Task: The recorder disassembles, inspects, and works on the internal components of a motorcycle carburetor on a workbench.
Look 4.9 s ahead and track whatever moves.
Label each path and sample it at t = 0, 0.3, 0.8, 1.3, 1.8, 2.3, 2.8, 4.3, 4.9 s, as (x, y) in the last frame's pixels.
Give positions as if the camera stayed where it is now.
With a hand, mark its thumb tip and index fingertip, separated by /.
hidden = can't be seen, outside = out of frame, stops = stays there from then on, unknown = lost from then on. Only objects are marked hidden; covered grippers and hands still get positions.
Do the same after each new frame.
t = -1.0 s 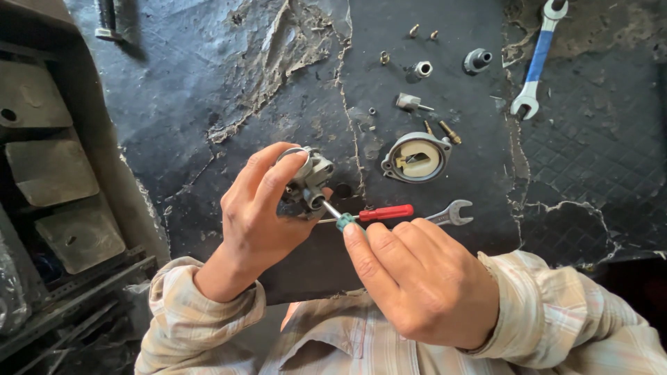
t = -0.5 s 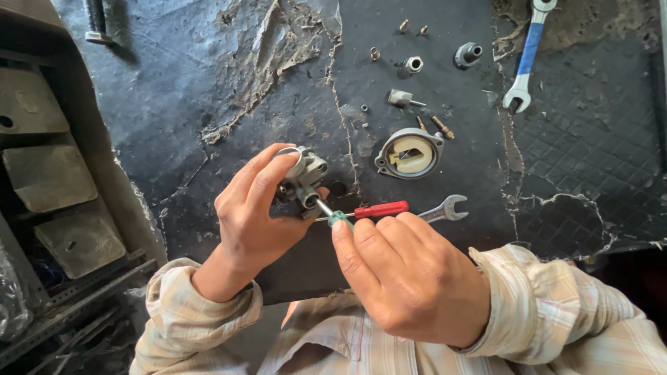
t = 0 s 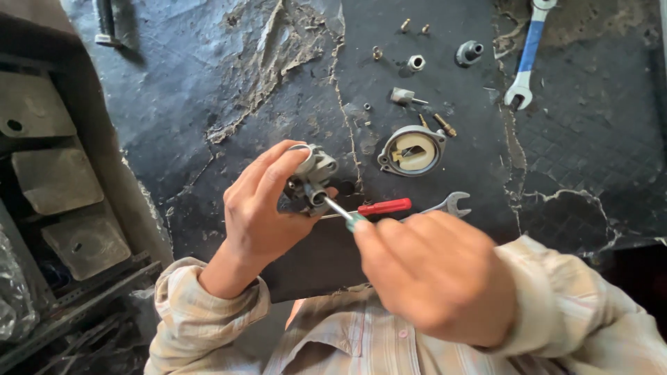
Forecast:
grey metal carburetor body: (311, 179) (299, 175) (292, 199) (297, 200) (296, 192) (297, 187) (302, 200) stops
green-handled flat screwdriver: (353, 221) (564, 127) (567, 113) (567, 110) (568, 108) (564, 105) (581, 99) (589, 110) (589, 110)
left hand: (331, 188)/(300, 149) (326, 188)/(282, 146) (317, 215)/(267, 164) (321, 219)/(270, 168) (316, 215)/(265, 167) (313, 222)/(268, 169) (297, 242)/(259, 146) (242, 171)/(201, 141) (248, 165)/(205, 134)
right hand: (379, 254)/(370, 224) (559, 176)/(578, 148) (570, 152)/(574, 137) (569, 146)/(572, 130) (565, 144)/(569, 128) (550, 136)/(561, 128) (565, 138)/(583, 125) outside outside

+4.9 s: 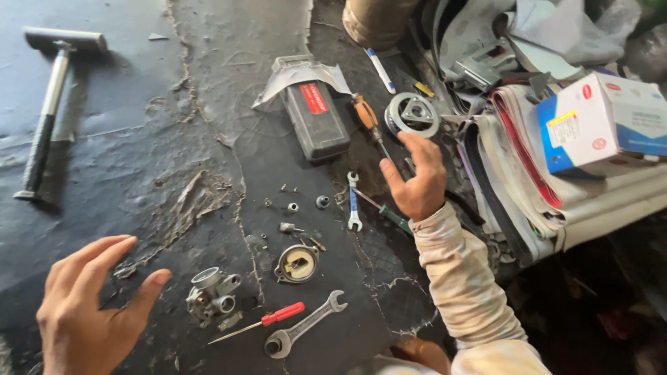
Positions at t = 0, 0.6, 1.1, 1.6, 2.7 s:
grey metal carburetor body: (212, 297) (212, 297) (212, 297) (203, 307) (182, 288)
left hand: (162, 268)/(124, 246) (133, 271)/(98, 248) (181, 357)/(156, 272) (181, 342)/(183, 277) (185, 330)/(174, 266)
right hand: (386, 161)/(403, 135) (346, 189)/(354, 171) (338, 201)/(344, 185) (339, 206)/(346, 190) (338, 209)/(343, 192)

